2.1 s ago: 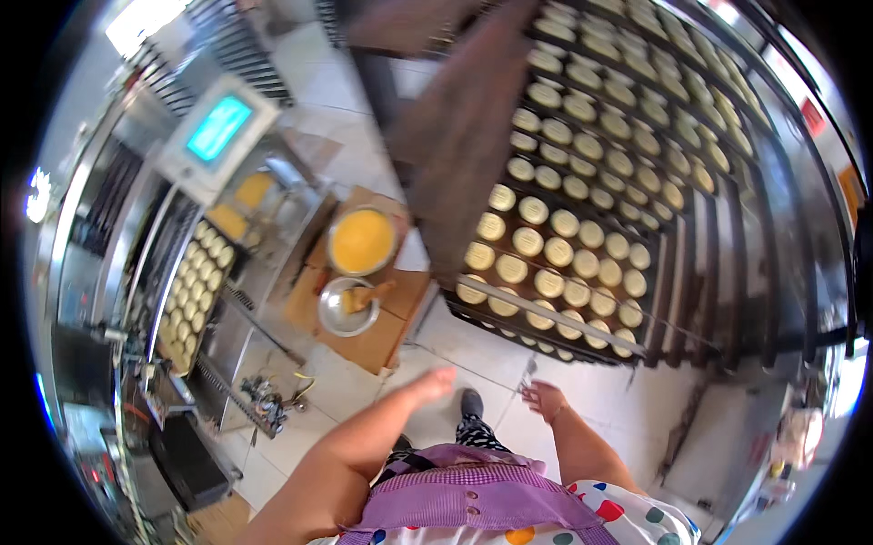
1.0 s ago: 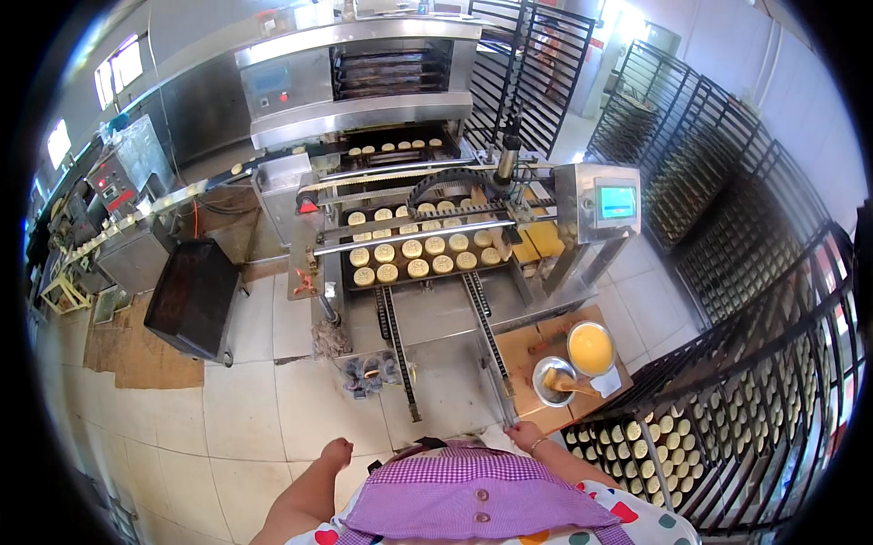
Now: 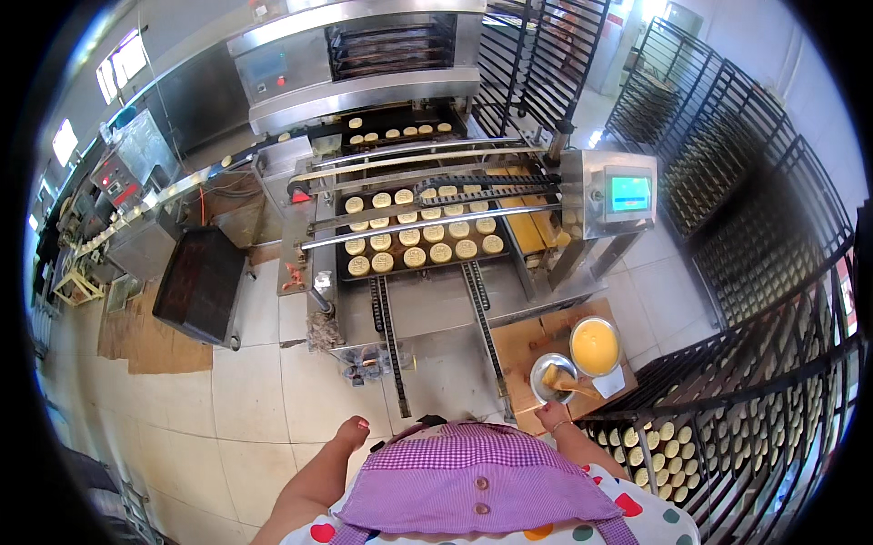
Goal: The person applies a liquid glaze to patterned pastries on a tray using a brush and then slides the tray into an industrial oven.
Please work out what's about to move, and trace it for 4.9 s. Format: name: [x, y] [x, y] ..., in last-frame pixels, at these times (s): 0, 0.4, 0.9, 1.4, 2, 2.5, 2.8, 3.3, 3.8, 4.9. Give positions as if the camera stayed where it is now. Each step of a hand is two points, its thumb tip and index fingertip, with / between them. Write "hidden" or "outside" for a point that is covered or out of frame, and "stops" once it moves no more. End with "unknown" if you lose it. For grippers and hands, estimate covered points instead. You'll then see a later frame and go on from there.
left hand: [366, 431]/[366, 427] [360, 446]/[360, 444] [372, 438]/[371, 435] [360, 449]/[360, 447] [363, 442]/[364, 441] [369, 441]/[371, 439] [369, 445]/[371, 444] [371, 440]/[374, 440] [372, 445]/[374, 443] [375, 448]/[378, 444]
right hand: [535, 411]/[542, 412] [548, 421]/[553, 420] [537, 421]/[538, 415] [547, 421]/[539, 411] [545, 420]/[536, 414] stops

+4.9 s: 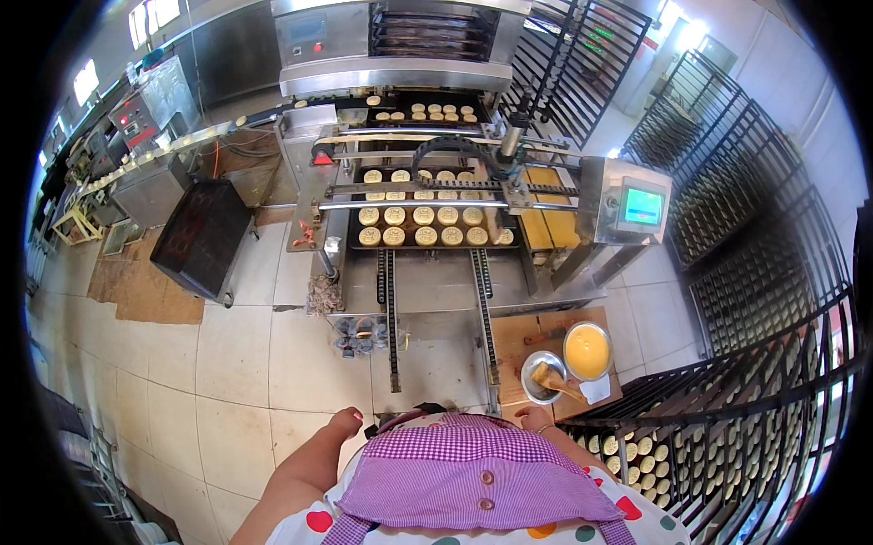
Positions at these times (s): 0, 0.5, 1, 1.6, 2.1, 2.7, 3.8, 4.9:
baking tray of patterned pastries: [435, 211] [435, 211] [435, 211] [435, 211] [435, 211] [435, 211] [447, 303] [448, 337]
wooden-handled pastry brush: [557, 381] [557, 381] [557, 381] [557, 381] [557, 381] [554, 384] [564, 368] [591, 374]
left hand: [357, 421]/[360, 418] [353, 423]/[356, 421] [353, 427]/[354, 423] [350, 427]/[352, 424] [355, 427]/[356, 424] [411, 420]/[410, 416] [415, 365]/[416, 364] [421, 411]/[420, 411]
right hand: [526, 419]/[517, 417] [523, 417]/[514, 415] [517, 417]/[511, 416] [514, 421]/[507, 420] [517, 430]/[511, 424] [568, 415]/[575, 402] [552, 376]/[556, 368] [584, 389]/[591, 378]

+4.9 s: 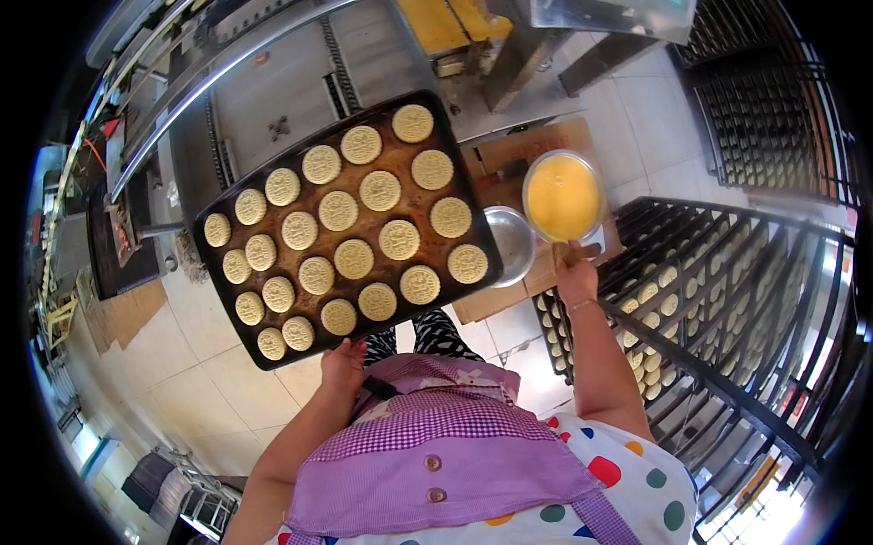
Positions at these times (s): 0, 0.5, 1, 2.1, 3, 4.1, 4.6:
baking tray of patterned pastries: [344, 232] [337, 248] [342, 240] stops
wooden-handled pastry brush: [572, 251] [320, 184] [374, 146] [349, 215] [419, 181] [596, 228] [533, 278]
left hand: [347, 340]/[347, 336] [332, 372]/[334, 370] [308, 390]/[305, 382] [300, 392]/[295, 383] [254, 289]/[248, 252] [293, 346]/[271, 317] [285, 369]/[268, 345]
right hand: [564, 262]/[575, 241] [325, 194]/[334, 163] [372, 154]/[384, 151] [361, 220]/[378, 213] [425, 191]/[435, 172] [581, 225]/[594, 217] [525, 274]/[544, 249]

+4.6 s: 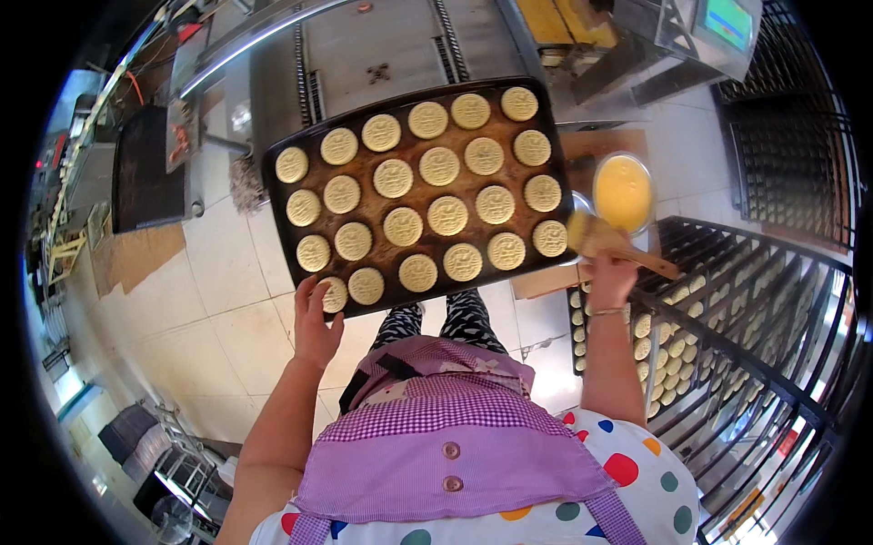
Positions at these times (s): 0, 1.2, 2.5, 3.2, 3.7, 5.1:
wooden-handled pastry brush: [614, 247] [540, 203] [558, 238] [280, 210] [339, 267] [559, 78]
left hand: [338, 315]/[328, 285] [304, 367]/[296, 346] [322, 371]/[315, 350] [319, 394]/[304, 379] [321, 384]/[305, 366] [369, 333]/[363, 309]
right hand: [599, 248]/[615, 230] [518, 197]/[530, 200] [543, 244]/[553, 233] [290, 216]/[287, 201] [340, 275]/[343, 260] [551, 88]/[564, 89]

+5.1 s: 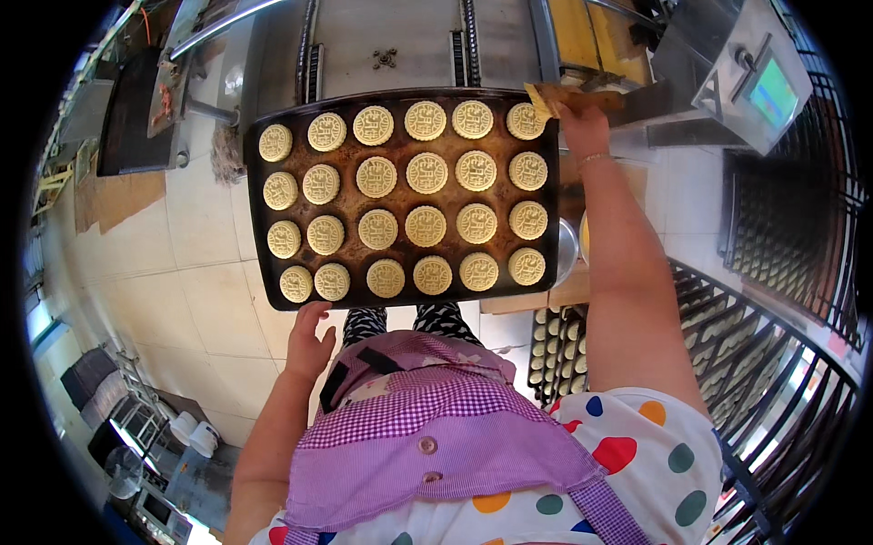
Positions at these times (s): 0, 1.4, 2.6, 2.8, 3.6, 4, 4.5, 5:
baking tray of patterned pastries: [404, 199] [404, 199] [397, 205] [390, 259] [542, 453] [599, 435] [646, 425] [623, 429]
wooden-handled pastry brush: [570, 101] [456, 279] [539, 275] [549, 275] stops
left hand: [331, 332]/[328, 308] [263, 284]/[250, 270] [246, 255]/[267, 249] [242, 282]/[259, 274] [496, 391]/[506, 378] [589, 356]/[588, 330] [535, 373]/[549, 347] [306, 441]/[297, 437]
right hand: [560, 110]/[572, 112] [437, 279]/[447, 275] [575, 243]/[552, 250] [556, 311]/[542, 309] [514, 497]/[501, 485] [549, 481]/[537, 464] [605, 416]/[601, 394] [486, 367]/[478, 368]

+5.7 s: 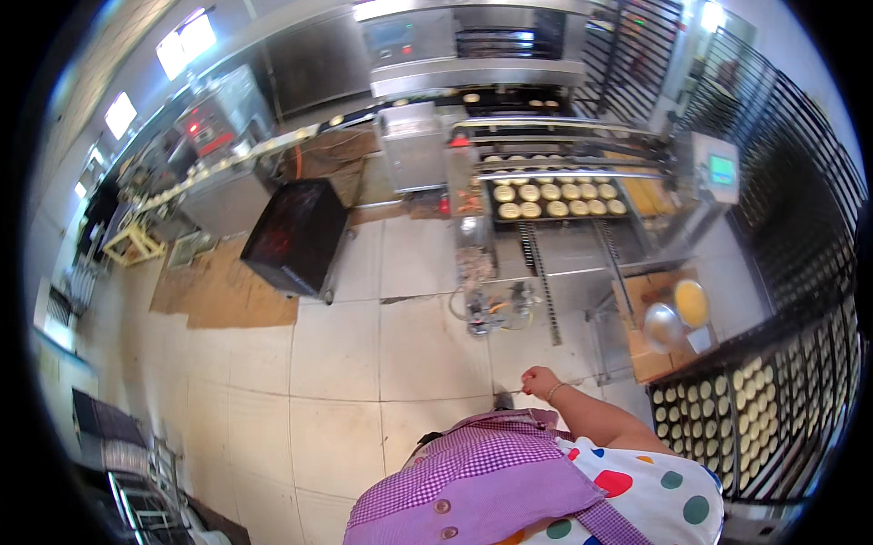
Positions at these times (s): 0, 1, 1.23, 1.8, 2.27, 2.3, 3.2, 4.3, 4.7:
empty dark baking tray: [289, 232] [289, 232] [289, 232] [297, 239] [299, 246] [299, 246] [305, 180] [512, 47] [521, 38]
left hand: [404, 454]/[406, 460] [322, 351]/[327, 358] [299, 377]/[306, 387] [292, 273]/[288, 285] [286, 292]/[284, 298] [285, 292]/[283, 297] [239, 149]/[245, 151] [453, 40]/[458, 41] [393, 89]/[397, 88]
right hand: [523, 381]/[522, 382] [397, 247]/[400, 251] [391, 241]/[393, 244] [379, 212]/[382, 216] [386, 210]/[390, 214] [386, 211]/[390, 214] [346, 137]/[347, 141] [501, 40]/[520, 41] [481, 31]/[499, 34]

